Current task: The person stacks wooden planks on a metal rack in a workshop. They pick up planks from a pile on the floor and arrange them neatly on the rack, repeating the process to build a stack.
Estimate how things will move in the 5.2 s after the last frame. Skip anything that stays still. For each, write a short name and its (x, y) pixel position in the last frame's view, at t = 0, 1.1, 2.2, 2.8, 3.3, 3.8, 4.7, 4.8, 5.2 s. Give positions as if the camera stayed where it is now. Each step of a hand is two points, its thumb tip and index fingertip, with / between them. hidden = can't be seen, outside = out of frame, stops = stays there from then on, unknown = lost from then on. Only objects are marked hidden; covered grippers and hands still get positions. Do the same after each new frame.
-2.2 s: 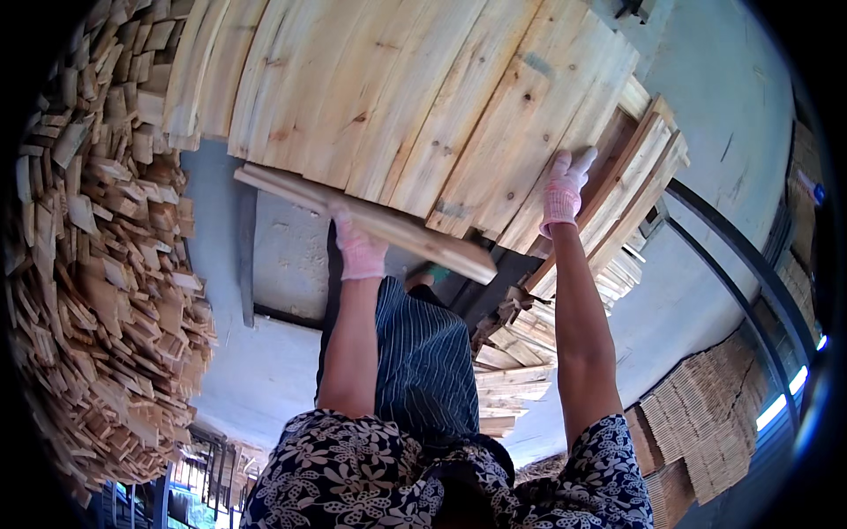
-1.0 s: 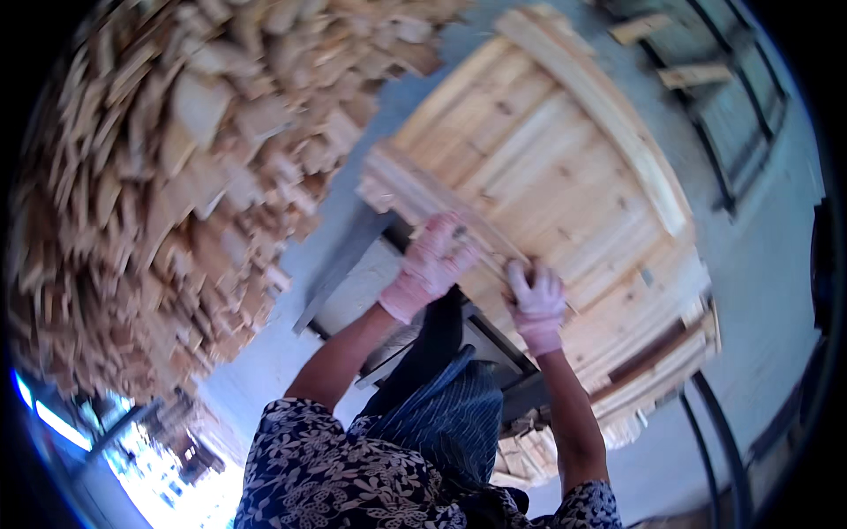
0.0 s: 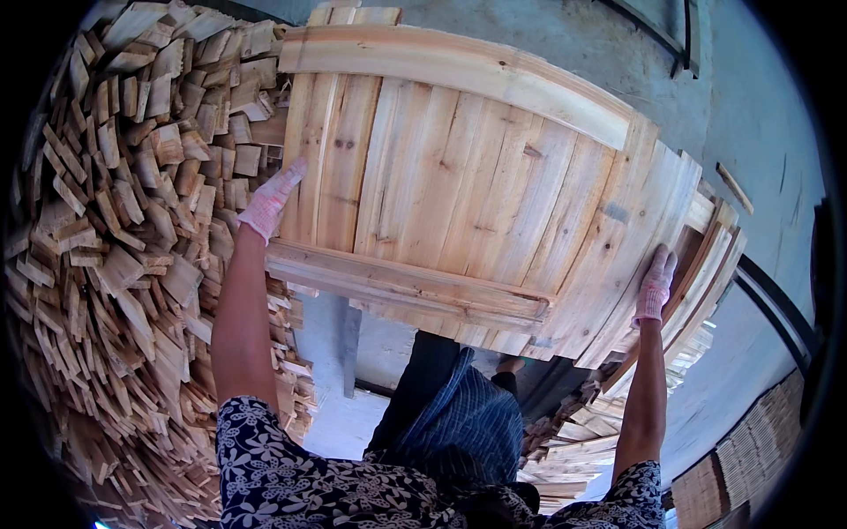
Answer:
wooden plank: (701, 302) (690, 310) (688, 294) (706, 306) (699, 325) hidden hidden hidden hidden
bundle of wooden planks: hidden hidden hidden hidden hidden (665, 341) (678, 341) (677, 343) (674, 356)
left hand: (299, 172)/(305, 157) (292, 127)/(271, 90) (617, 225)/(627, 189) (610, 222)/(624, 189) (685, 329)/(706, 321) (651, 333)/(672, 302) (672, 340)/(677, 312) (671, 340)/(674, 311) (669, 371)/(663, 344)
right hand: (665, 250)/(667, 249) (683, 311)/(700, 314) (674, 293)/(694, 285) (685, 326)/(698, 313) (684, 329)/(692, 320) (666, 337)/(669, 352) (674, 344)/(671, 358) (672, 343)/(671, 358) (668, 358)/(665, 355)

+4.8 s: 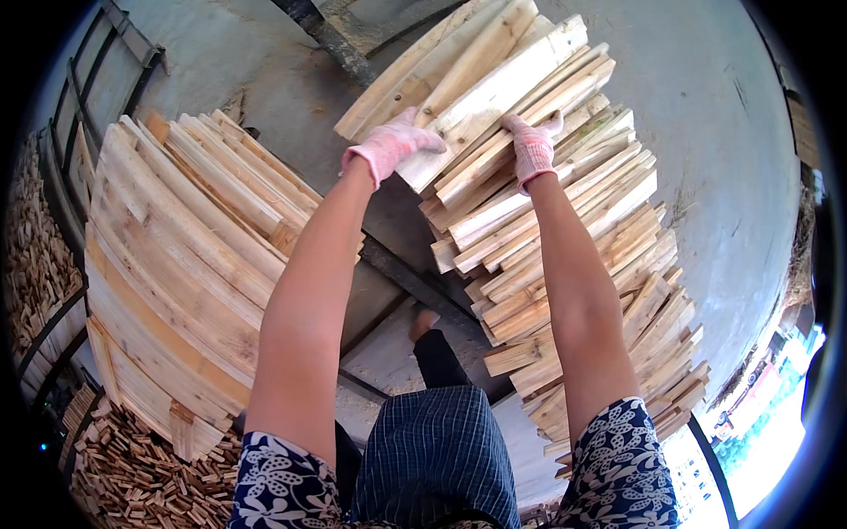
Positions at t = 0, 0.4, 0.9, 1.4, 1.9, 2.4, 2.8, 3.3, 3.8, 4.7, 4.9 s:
bundle of wooden planks: (500, 108) (510, 131) (522, 215) (189, 318) (173, 387) (177, 371) (184, 385) (177, 382) (166, 381) (155, 399) (155, 399)
pale wooden plank: hidden hidden hidden hidden (158, 395) (190, 204) (190, 186) (125, 308) (113, 309) stops
pair of pale wooden planks: hidden hidden hidden hidden hidden hidden hidden (155, 382) (142, 382) (131, 283) (114, 276)
left hand: (440, 144)/(412, 110) (479, 191)/(453, 161) (519, 308)/(489, 240) (235, 502)/(198, 440) (192, 442)/(182, 434) (174, 418)/(170, 418) (178, 433)/(175, 427) (162, 424)/(157, 424) (162, 409)/(156, 405) (177, 410)/(155, 412) (167, 399)/(152, 405)
right hand: (503, 118)/(559, 118) (529, 138)/(525, 140) (550, 253)/(521, 245) (205, 424)/(211, 370) (203, 417)/(179, 372) (233, 246)/(212, 179) (234, 229)/(210, 167) (157, 345)/(136, 284) (149, 408)/(133, 368) (183, 310)/(144, 284) (132, 250)/(114, 261)

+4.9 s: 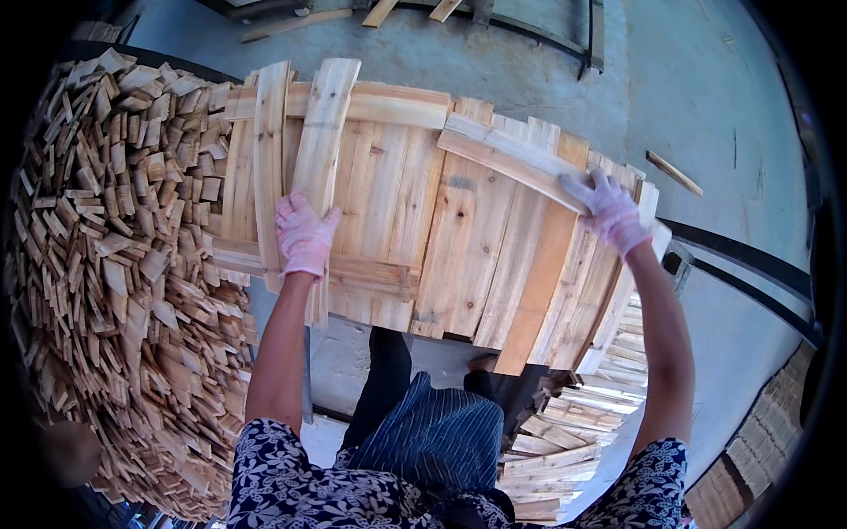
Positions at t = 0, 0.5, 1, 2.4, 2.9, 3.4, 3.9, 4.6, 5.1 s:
pair of pale wooden planks: (536, 165) (553, 163) (574, 166) stops
pair of wooden planks: (320, 172) (362, 182) (350, 288) (514, 369) (494, 385) (520, 319) (528, 321) (563, 325) (563, 325)
left hand: (329, 213)/(293, 187) (374, 220)/(335, 188) (369, 297)/(342, 269) (514, 368)/(520, 356) (479, 381)/(488, 364) (503, 389)/(503, 367) (381, 285)/(401, 249) (568, 382)/(566, 361) (587, 343)/(576, 329)
right hand: (586, 217)/(562, 178) (590, 185)/(557, 163) (613, 262)/(647, 243) (610, 251)/(638, 233) (573, 308)/(585, 274) (558, 336)/(541, 319) (540, 323)/(517, 314) (587, 384)/(585, 392) (587, 379)/(582, 393)

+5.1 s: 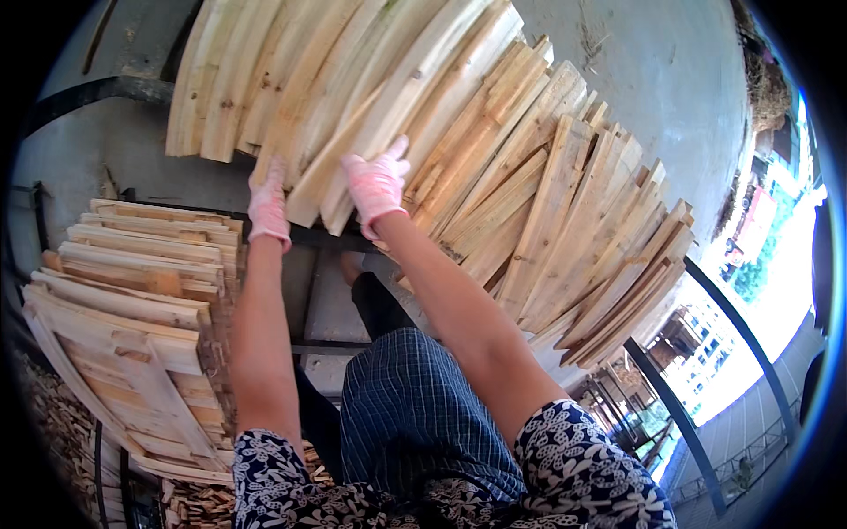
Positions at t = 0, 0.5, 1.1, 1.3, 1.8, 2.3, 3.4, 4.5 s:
bundle of wooden planks: (185, 469) (185, 469) (185, 469) (185, 469) (185, 469) (185, 469) (185, 455) (201, 455)
bundle of wooden planks: (364, 106) (439, 134) (388, 287) (365, 295) (117, 451) (134, 440) (156, 486) (132, 403)
bunch of tan wooden planks: hidden hidden hidden hidden hidden (170, 473) (178, 466) (161, 443)
left hand: (281, 159)/(274, 161) (414, 224)/(406, 197) (388, 352)/(340, 321) (379, 385)/(338, 319) (172, 472)/(152, 435) (221, 488)/(209, 484) (212, 466)/(201, 474) (170, 443)/(159, 441)
right hand: (352, 157)/(407, 143) (513, 182)/(490, 173) (441, 348)/(431, 324) (446, 365)/(434, 348) (179, 402)/(171, 353) (203, 450)/(158, 427) (185, 467)/(160, 458) (129, 402)/(96, 366)

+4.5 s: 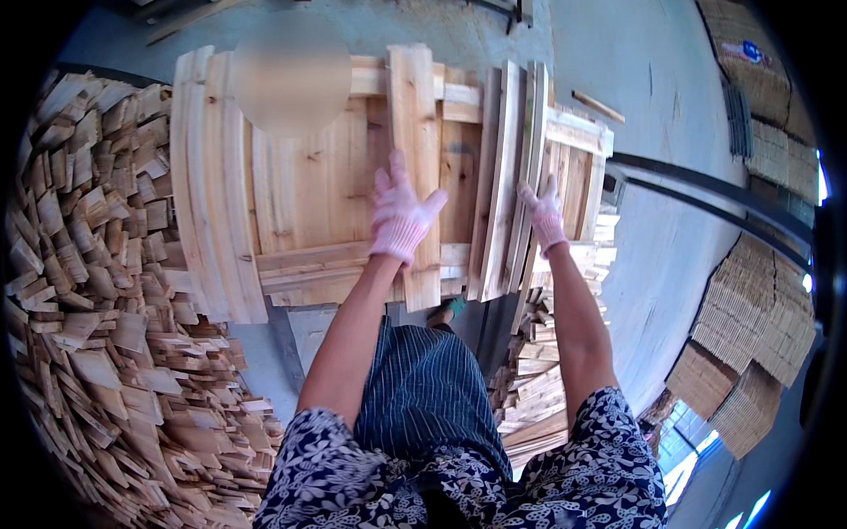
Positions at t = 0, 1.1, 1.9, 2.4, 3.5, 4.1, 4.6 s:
bundle of wooden planks: (510, 179) (494, 171) (477, 170) (508, 181) (396, 179) (379, 177) hidden
bunch of tan wooden planks: (417, 172) (315, 159) (254, 189) stops
wooden plank with grey stripe: hidden (508, 157) (294, 169) (304, 177) stops
left hand: (430, 196)/(385, 154) (337, 190)/(283, 150) (198, 141)/(194, 129) (185, 135)/(177, 132) (191, 125)/(181, 137) (226, 131)/(200, 109) (540, 341)/(533, 332)
right hand: (521, 183)/(555, 170) (483, 152)/(529, 108) (283, 150)/(339, 110) (507, 171)/(543, 161) (377, 194)/(427, 152) (416, 179)/(426, 148) (556, 323)/(560, 325)

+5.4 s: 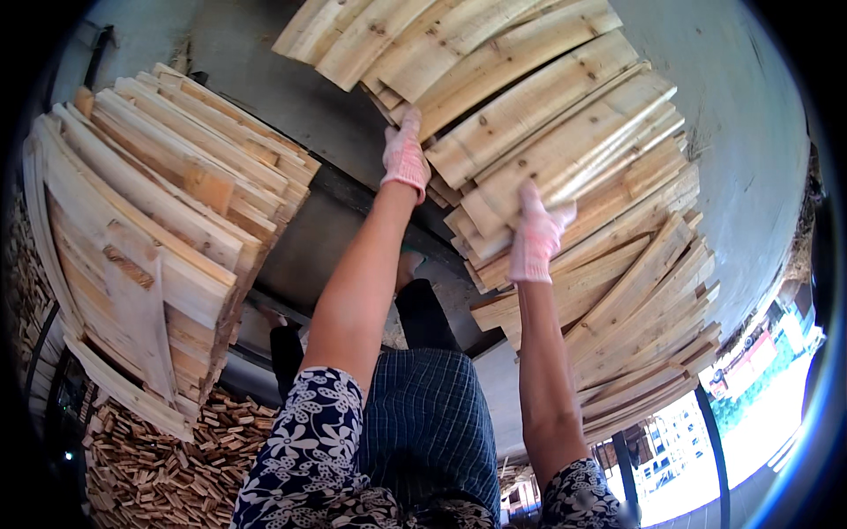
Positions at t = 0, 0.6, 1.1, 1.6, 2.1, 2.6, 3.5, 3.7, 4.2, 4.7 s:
bundle of wooden planks: (543, 119) (542, 111) (471, 260) (297, 261) (90, 305) (82, 278) (78, 328) (70, 314) (74, 297) (81, 302)
pale wooden plank: hidden hidden hidden hidden (80, 372) (97, 375) (95, 382) stops
knotty wooden plank: hidden hidden hidden hidden hidden hidden hidden hidden (94, 313) (113, 318)
left hand: (415, 115)/(401, 120) (459, 151)/(441, 147) (459, 306)/(430, 256) (333, 458)/(274, 324) (131, 334)/(120, 312) (147, 348)/(123, 352) (152, 360)/(133, 352) (153, 362)/(133, 356) stops
right hand: (528, 186)/(565, 201) (545, 155)/(543, 157) (493, 335)/(474, 313) (416, 421)/(450, 351) (154, 338)/(125, 287) (99, 287)/(60, 238) (124, 349)/(100, 314) (110, 339)/(70, 310) (128, 329)/(93, 304) (84, 282)/(61, 247)

